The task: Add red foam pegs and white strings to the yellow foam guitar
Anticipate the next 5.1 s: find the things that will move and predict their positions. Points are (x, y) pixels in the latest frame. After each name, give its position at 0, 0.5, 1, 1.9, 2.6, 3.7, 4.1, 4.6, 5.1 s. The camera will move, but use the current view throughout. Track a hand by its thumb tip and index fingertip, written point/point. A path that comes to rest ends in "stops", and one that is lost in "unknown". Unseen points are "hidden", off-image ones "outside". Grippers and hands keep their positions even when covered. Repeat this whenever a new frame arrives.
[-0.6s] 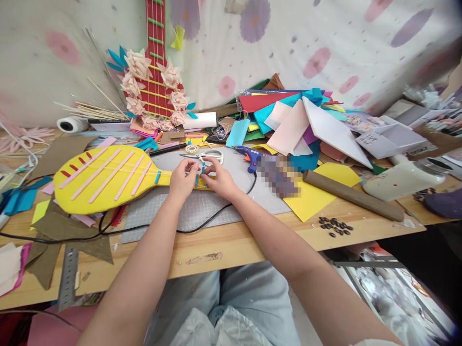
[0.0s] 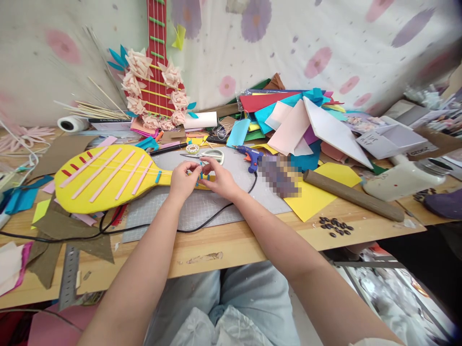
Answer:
small blue foam strip: (201, 167) (198, 180) (198, 179) (195, 176) (196, 177) (205, 169) (205, 171) (206, 175) (206, 176)
left hand: (200, 167)/(200, 169) (203, 185)/(202, 164) (202, 186)/(202, 171) (200, 181)/(200, 171) (200, 181)/(202, 171) (201, 169)/(202, 169) (201, 171)/(203, 171) (209, 181)/(210, 166) (213, 185)/(210, 166)
right hand: (200, 180)/(198, 162) (212, 186)/(213, 173) (213, 189)/(214, 175) (210, 184)/(210, 170) (211, 185)/(210, 172) (205, 180)/(201, 161) (201, 181)/(201, 164) (209, 183)/(207, 169) (213, 184)/(208, 170)

